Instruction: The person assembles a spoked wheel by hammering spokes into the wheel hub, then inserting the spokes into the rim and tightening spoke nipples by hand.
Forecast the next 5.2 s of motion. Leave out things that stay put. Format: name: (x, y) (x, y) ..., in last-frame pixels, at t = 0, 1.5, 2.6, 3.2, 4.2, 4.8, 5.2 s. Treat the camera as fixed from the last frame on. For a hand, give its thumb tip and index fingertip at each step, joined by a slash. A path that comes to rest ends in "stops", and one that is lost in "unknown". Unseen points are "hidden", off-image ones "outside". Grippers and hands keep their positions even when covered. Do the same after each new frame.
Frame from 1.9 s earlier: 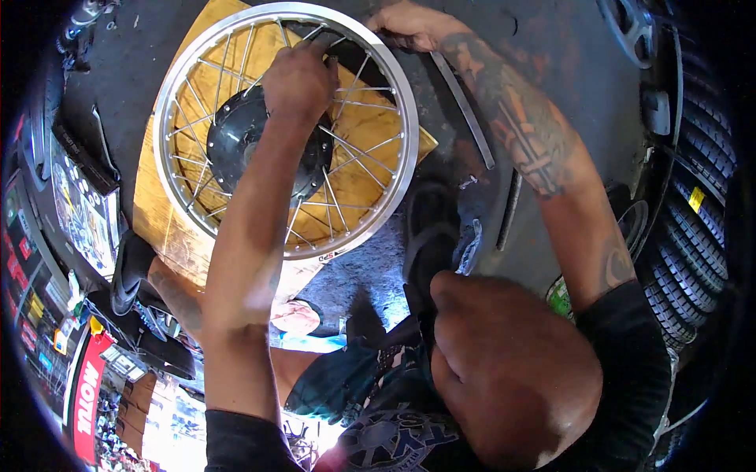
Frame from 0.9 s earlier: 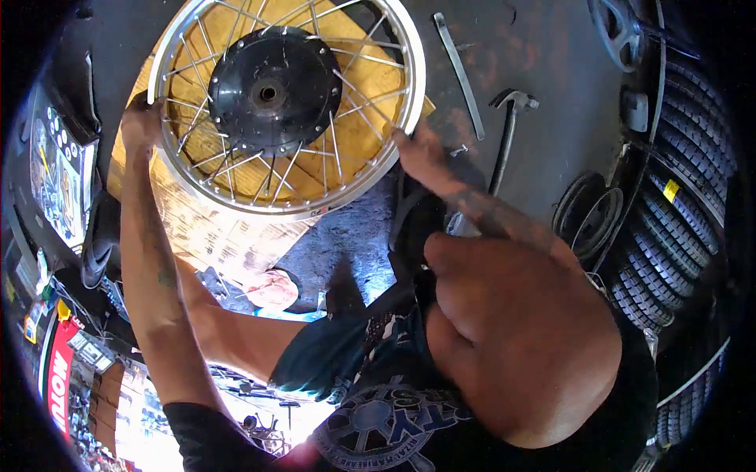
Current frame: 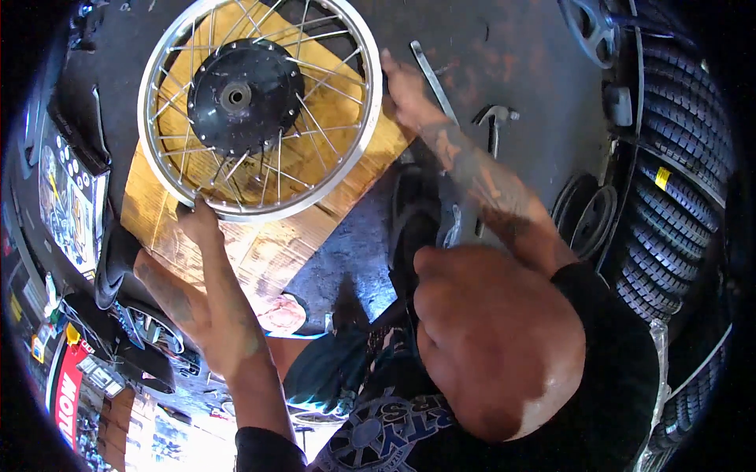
claw hammer: (491, 147) (491, 147) (491, 147) (491, 147) (487, 159) (468, 129) (468, 124)
small metal bolt: hidden (447, 170) (233, 362) hidden hidden hidden hidden
left hand: (198, 193)/(186, 197) (196, 194)/(191, 193) (221, 321)/(225, 310) (255, 288)/(242, 289) (220, 156)/(201, 148) (225, 329)/(218, 327) (224, 317)/(205, 304)
right hand: (383, 55)/(373, 68) (452, 172)/(462, 160) (256, 375)/(233, 372) (474, 14)/outside (462, 323)/(453, 296) (494, 172)/(500, 152) (454, 155)/(466, 139)

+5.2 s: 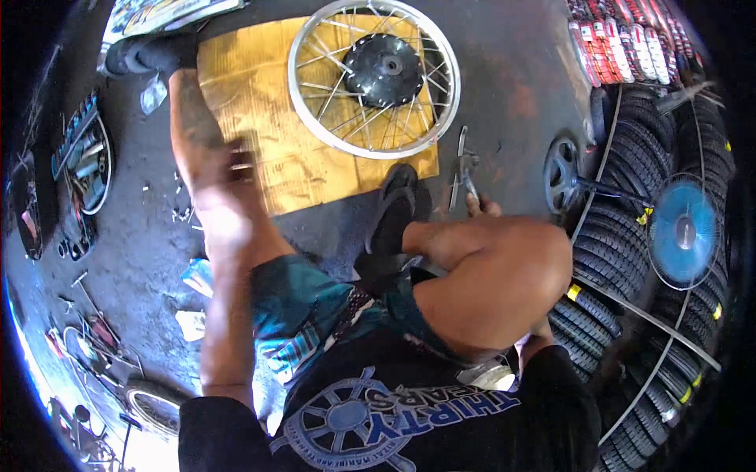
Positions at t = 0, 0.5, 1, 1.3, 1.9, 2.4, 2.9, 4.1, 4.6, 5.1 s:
claw hammer: (470, 186) (444, 152) (428, 148) (406, 136) (400, 107) (472, 118) (494, 175) (460, 85) (395, 50) (395, 50)
short metal punch: hidden hidden hidden hidden hidden hidden hidden (329, 32) (352, 45) (350, 41)
left hand: (259, 165)/(248, 143) (408, 123)/(406, 111) (379, 123)/(371, 103) (373, 117)/(375, 103) (355, 91)/(353, 82) (210, 83)/(207, 87) (249, 228)/(245, 227) (332, 37)/(328, 32) (355, 51)/(356, 43) (353, 53)/(355, 44)
right hand: (465, 190)/(470, 190) (439, 153)/(448, 151) (429, 158)/(438, 150) (405, 144)/(417, 136) (385, 110)/(401, 103) (460, 118)/(465, 118) (501, 180)/(508, 186) (439, 75)/(441, 75) (398, 59)/(386, 31) (395, 57)/(384, 32)

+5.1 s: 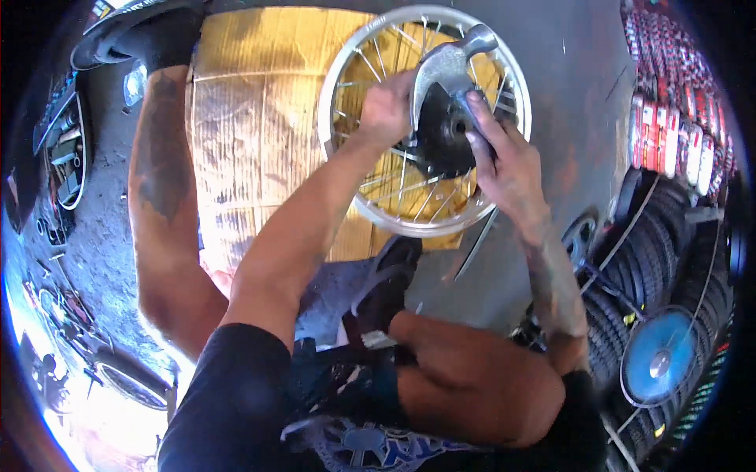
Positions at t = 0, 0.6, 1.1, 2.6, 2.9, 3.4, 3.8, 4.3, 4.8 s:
claw hammer: (475, 116) (480, 144) (507, 148) (550, 175) (534, 139) (474, 131) (465, 130) (479, 128) (512, 155)
short metal punch: (418, 75) (418, 69) (417, 91) (420, 89) (418, 89) (416, 100) (400, 85) (421, 77) (412, 86)
left hand: (417, 93)/(423, 81) (422, 86)/(422, 82) (418, 98)/(418, 90) (418, 95)/(417, 87) (419, 93)/(415, 85) (413, 104)/(414, 97) (406, 95)/(400, 91) (417, 82)/(411, 78) (412, 91)/(411, 87)
right hand: (475, 136)/(475, 94) (466, 141)/(483, 123) (483, 154)/(504, 114) (504, 146)/(533, 109) (523, 138)/(547, 98) (445, 135)/(475, 109) (438, 138)/(465, 130) (465, 129)/(479, 126) (500, 172)/(501, 156)

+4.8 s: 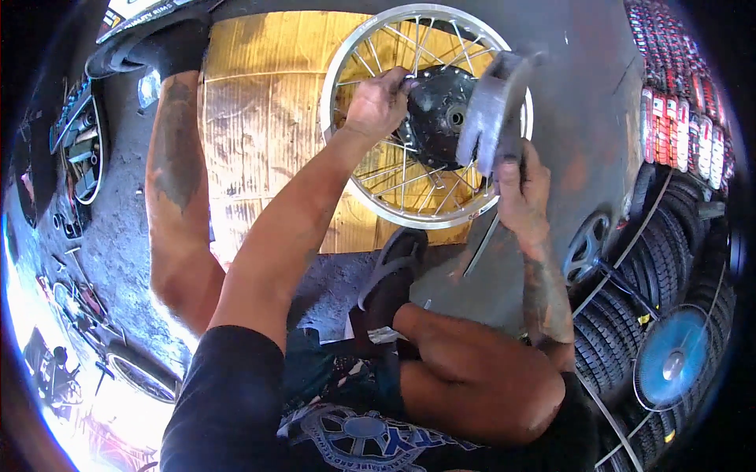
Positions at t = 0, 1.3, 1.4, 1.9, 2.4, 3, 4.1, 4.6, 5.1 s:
spoked wheel with silver rim and black hub: (431, 116) (431, 116) (431, 116) (431, 116) (431, 116) (431, 116) (419, 117) (401, 110) (351, 135)
claw hammer: (508, 142) (485, 122) (516, 151) (473, 126) (481, 111) (551, 172) (459, 277) stops
left hand: (409, 85)/(407, 81) (414, 90)/(410, 84) (418, 88)/(415, 81) (422, 89)/(419, 81) (422, 93)/(417, 84) (400, 55)/(387, 33) (350, 44)/(336, 31) (293, 97)/(278, 80) (363, 237)/(336, 237)
right hand: (495, 158)/(497, 144) (482, 145)/(497, 128) (492, 148)/(507, 126) (473, 154)/(487, 136) (478, 130)/(492, 115) (530, 182)/(541, 179) (488, 192)/(486, 194) (503, 151)/(501, 146) (410, 27)/(416, 25)

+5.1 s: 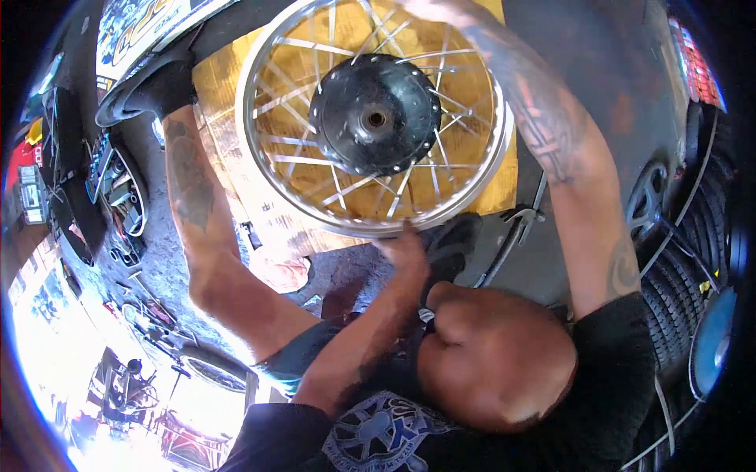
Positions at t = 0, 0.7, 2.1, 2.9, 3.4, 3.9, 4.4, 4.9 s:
spoked wheel with silver rim and black hub: (374, 116) (401, 76) (370, 119) stops
claw hammer: (502, 251) (502, 251) (570, 134) (519, 73) (504, 79) (517, 75) (441, 73) (424, 75)
short metal punch: hidden hidden (303, 10) (335, 47) (328, 45) (333, 48) (371, 46) (371, 44)
left hand: (404, 217)/(379, 221) (162, 245)/(156, 241) (313, 21)/(314, 15) (336, 51)/(344, 45) (336, 47)/(346, 43) (343, 53)/(351, 46) (366, 59)/(367, 46) (376, 67)/(378, 47)
right hand: outside (527, 254)/(529, 251) (570, 167)/(576, 156) (533, 125)/(536, 121) (523, 135)/(527, 129) (533, 139)/(527, 115) (482, 141)/(486, 79) (457, 125)/(447, 70)

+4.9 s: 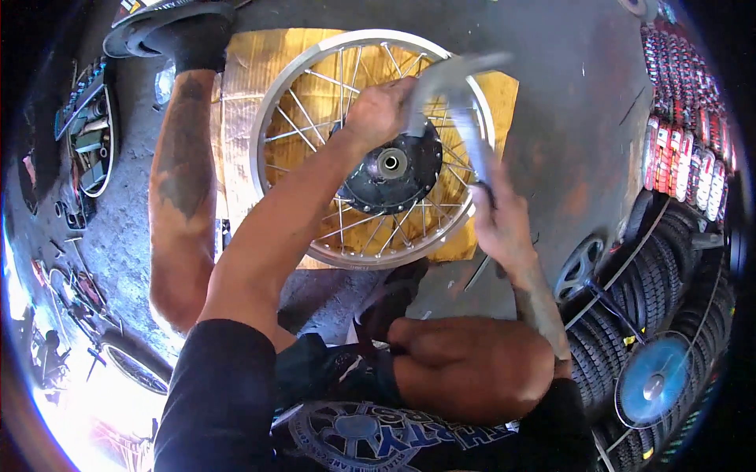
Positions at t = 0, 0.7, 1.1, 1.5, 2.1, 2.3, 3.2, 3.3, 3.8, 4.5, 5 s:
spoked wheel with silver rim and black hub: (380, 156) (380, 156) (380, 156) (368, 151) (378, 154) (378, 154) (378, 154) (378, 154) (378, 154) (364, 149) (354, 148)
claw hammer: (475, 147) (493, 162) (513, 174) (489, 169) (515, 184) (492, 158) (493, 143) (502, 154) (486, 138) (501, 175) (484, 166)
short metal punch: (417, 92) (417, 91) (427, 99) (384, 88) (397, 82) (409, 87) (408, 87) (411, 87) (415, 86) (422, 85) hidden
left hand: (410, 112)/(417, 95) (409, 105)/(415, 92) (436, 100)/(431, 91) (394, 82)/(392, 86) (403, 88)/(400, 82) (408, 95)/(407, 87) (411, 93)/(405, 90) (412, 94)/(408, 92) (405, 100)/(403, 86) (429, 91)/(417, 89) (413, 85)/(403, 87)
right hand: (475, 190)/(483, 145) (474, 191)/(490, 145) (500, 178)/(507, 180) (476, 167)/(484, 169) (500, 190)/(504, 181) (491, 195)/(504, 161) (480, 176)/(497, 133) (479, 175)/(495, 132) (481, 174)/(501, 132) (490, 170)/(491, 171) (472, 163)/(474, 167)

